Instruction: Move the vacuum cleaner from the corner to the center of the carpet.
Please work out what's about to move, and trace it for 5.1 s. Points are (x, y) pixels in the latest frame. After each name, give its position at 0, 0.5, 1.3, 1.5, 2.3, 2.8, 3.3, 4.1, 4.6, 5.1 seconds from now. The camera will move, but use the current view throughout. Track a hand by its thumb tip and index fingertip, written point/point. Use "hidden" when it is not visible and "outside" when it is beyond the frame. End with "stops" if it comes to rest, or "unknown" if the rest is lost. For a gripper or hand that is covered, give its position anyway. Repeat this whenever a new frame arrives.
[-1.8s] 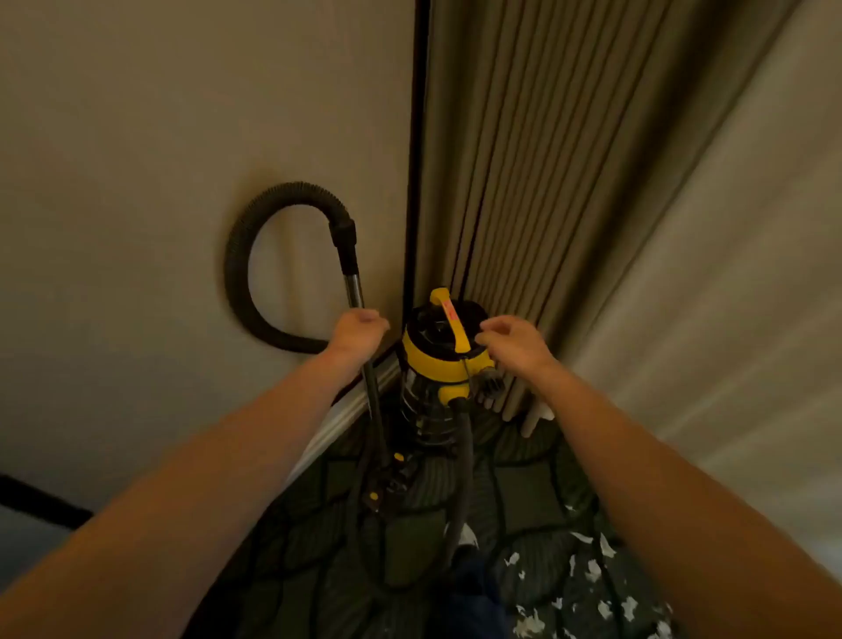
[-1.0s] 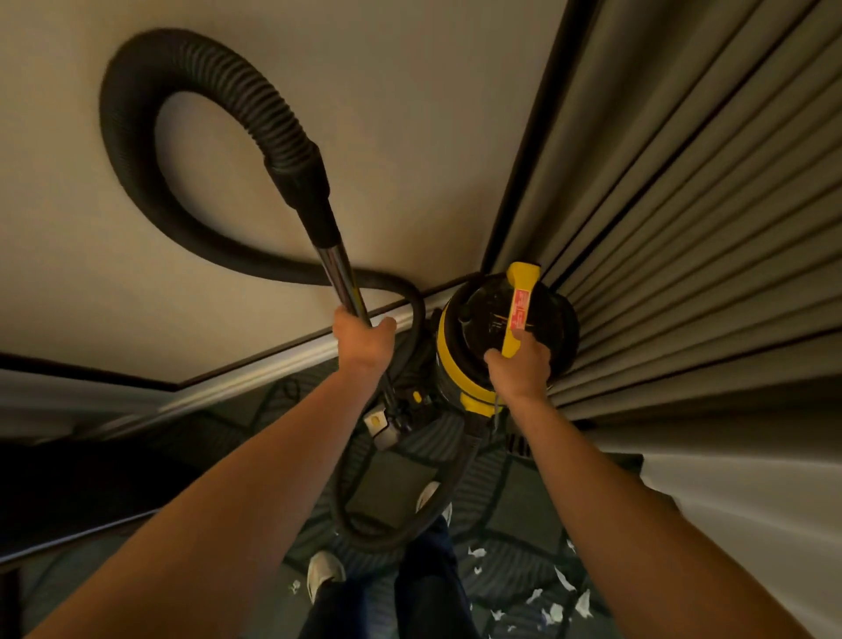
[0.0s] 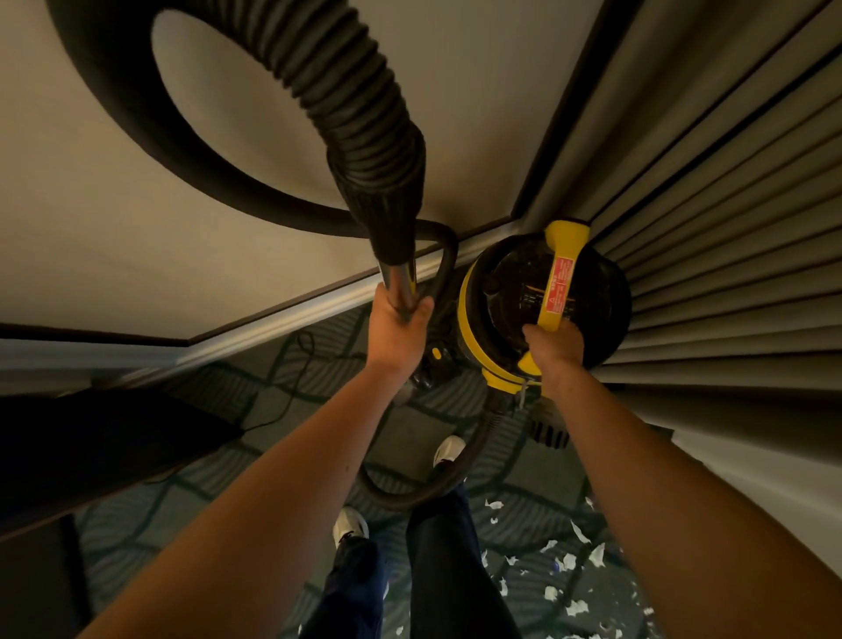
yellow and black vacuum cleaner canister: (542, 310) (512, 354) (460, 530) (447, 558) (389, 560) (400, 529) (409, 505) (394, 526) stops
metal vacuum wand with hose and floor nozzle: (403, 296) (326, 357) (196, 581) outside outside outside outside outside outside outside
left hand: (424, 299)/(411, 293) (341, 367)/(332, 353) (206, 630)/(198, 608) outside outside outside outside outside outside outside
right hand: (526, 328)/(534, 328) (480, 399)/(481, 398) (409, 628)/outside outside outside (348, 611)/(345, 624) (353, 589)/(377, 564) outside outside unknown

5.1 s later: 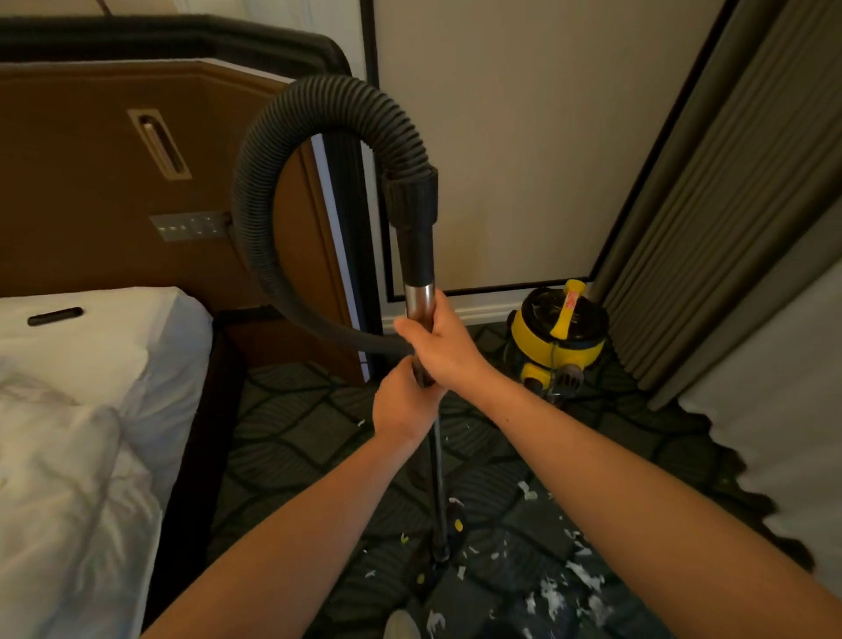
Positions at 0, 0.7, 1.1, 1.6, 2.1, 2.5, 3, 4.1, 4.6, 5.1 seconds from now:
metal vacuum wand with hose and floor nozzle: (426, 375) outside outside outside (542, 574) (555, 513) (570, 463) (528, 356) (531, 362) (534, 361)
left hand: (446, 371)/(438, 374) (639, 578)/(631, 590) (656, 599)/(649, 587) (560, 615)/(540, 599) (482, 546)/(469, 543) (520, 459)/(512, 464) (541, 379)/(534, 387) (504, 304)/(504, 310) (510, 312)/(510, 318) (514, 302)/(512, 308)
right hand: (395, 320)/(403, 309) (564, 553)/(577, 544) outside/(595, 616) (553, 632)/(550, 599) (504, 558)/(490, 556) (523, 478)/(526, 503) (538, 420)/(542, 454) (506, 330)/(505, 357) (509, 337)/(508, 364) (512, 335)/(510, 361)

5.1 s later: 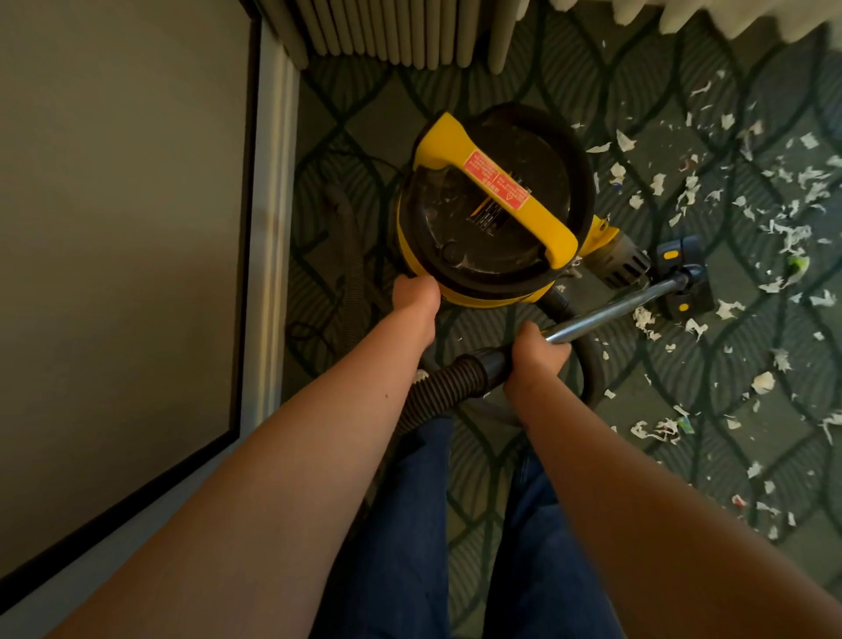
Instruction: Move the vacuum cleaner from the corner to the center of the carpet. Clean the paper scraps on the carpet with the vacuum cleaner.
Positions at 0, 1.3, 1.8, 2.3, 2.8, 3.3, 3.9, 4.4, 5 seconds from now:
yellow and black vacuum cleaner canister: (495, 211) (492, 220) (491, 218) (487, 221) (473, 226) stops
metal vacuum wand with hose and floor nozzle: (599, 318) (621, 266) (623, 267) (625, 273) (636, 286) (720, 357) outside outside outside
left hand: (424, 283)/(415, 278) (452, 107)/(426, 129) (443, 103)/(414, 105) (439, 108)/(422, 106) (468, 115)/(416, 85) (652, 349)/(630, 363) outside outside outside
right hand: (522, 331)/(555, 344) (501, 262)/(552, 300) (499, 259)/(557, 301) (501, 265)/(557, 308) (513, 278)/(570, 312) (641, 365)/(644, 367) outside outside outside

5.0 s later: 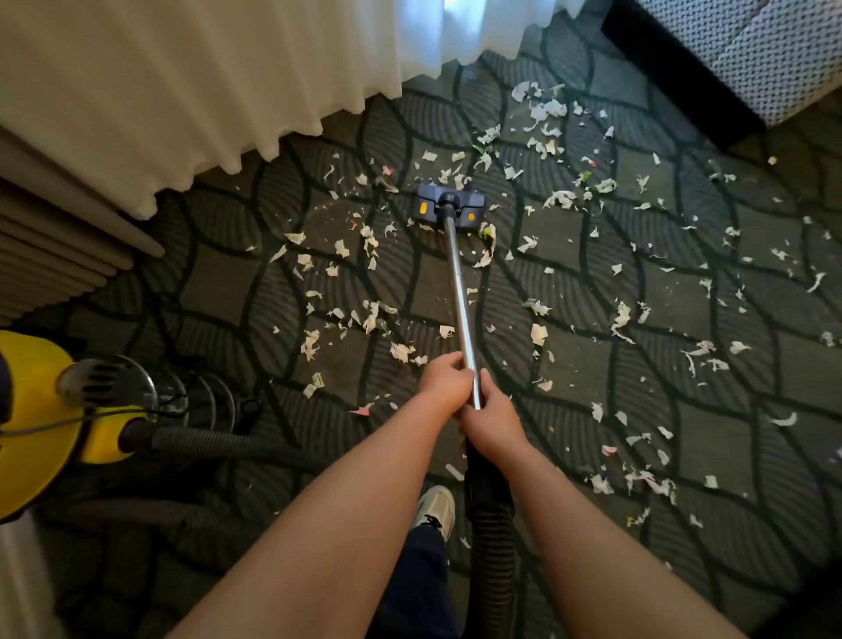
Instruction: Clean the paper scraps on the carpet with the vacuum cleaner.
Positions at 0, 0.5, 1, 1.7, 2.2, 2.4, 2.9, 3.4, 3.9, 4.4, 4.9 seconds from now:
metal vacuum wand with hose and floor nozzle: (462, 310) (422, 368) (412, 448) (552, 610) (588, 617) (565, 594) (518, 530) (340, 334) (252, 267) (235, 251) (239, 274)
left hand: (470, 371)/(467, 359) (442, 440)/(431, 424) (448, 527)/(435, 509) outside outside (626, 638)/(597, 637) (577, 597)/(544, 577) (392, 375)/(380, 378) (292, 293)/(287, 303) (265, 270)/(261, 277) (272, 297)/(270, 303)
right hand: (451, 401)/(479, 363) (414, 498)/(417, 450) (419, 601)/(417, 554) outside outside outside outside (393, 470)/(406, 466) (283, 357)/(297, 356) (262, 322)/(274, 323) (266, 354)/(281, 355)

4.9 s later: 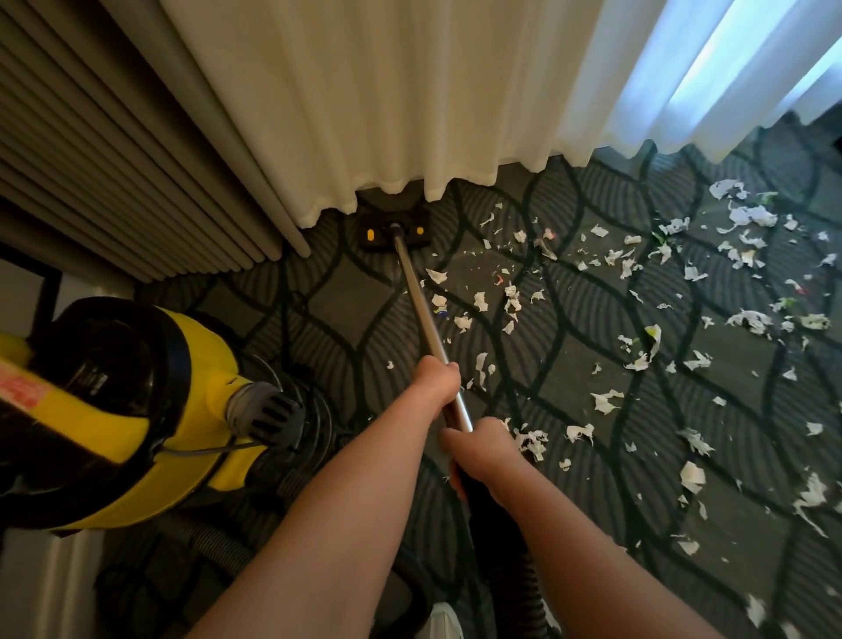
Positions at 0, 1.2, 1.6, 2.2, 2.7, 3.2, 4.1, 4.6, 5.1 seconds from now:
metal vacuum wand with hose and floor nozzle: (429, 329) (539, 483) (577, 556) outside outside outside outside outside (774, 510)
left hand: (452, 364)/(440, 365) (569, 515)/(544, 504) (608, 575)/(579, 565) outside outside outside outside outside (824, 553)/(762, 530)
right hand: (442, 440)/(455, 446) outside outside outside outside outside outside outside outside

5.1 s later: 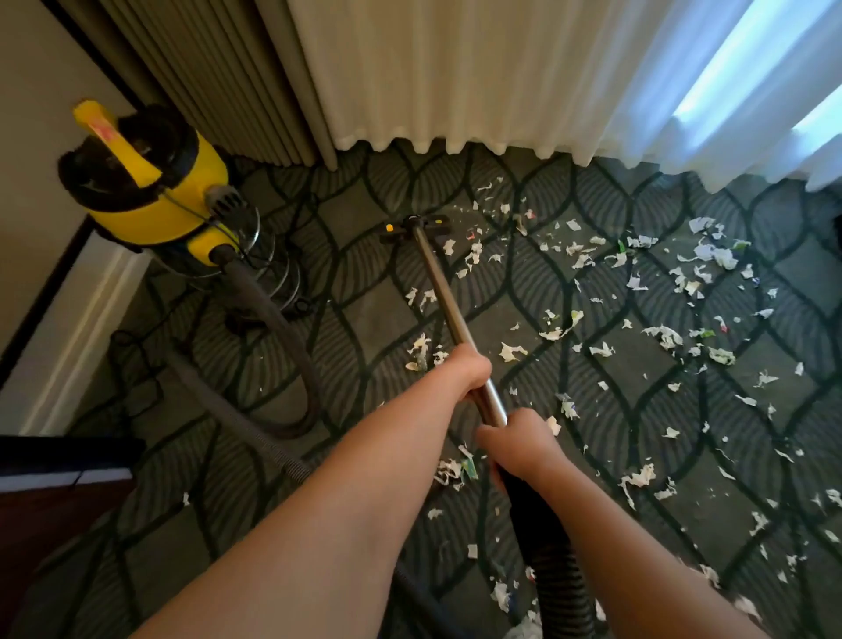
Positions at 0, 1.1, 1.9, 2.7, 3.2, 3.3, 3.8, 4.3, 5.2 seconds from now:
metal vacuum wand with hose and floor nozzle: (457, 323) (417, 198) (408, 219) (411, 300) (407, 353) (407, 367) (404, 411) (400, 466) (389, 571)
left hand: (482, 363)/(470, 359) (427, 221)/(419, 230) (420, 248)/(412, 254) (424, 330)/(416, 333) (423, 386)/(412, 384) (425, 398)/(413, 395) (423, 445)/(415, 442) (422, 508)/(414, 503) (415, 622)/(404, 609)
right hand: (482, 435)/(491, 441) (402, 255)/(411, 263) (393, 285)/(401, 288) (394, 382)/(405, 381) (394, 455)/(403, 454) (393, 470)/(402, 470) (392, 527)/(396, 537) (392, 620)/(397, 631) outside

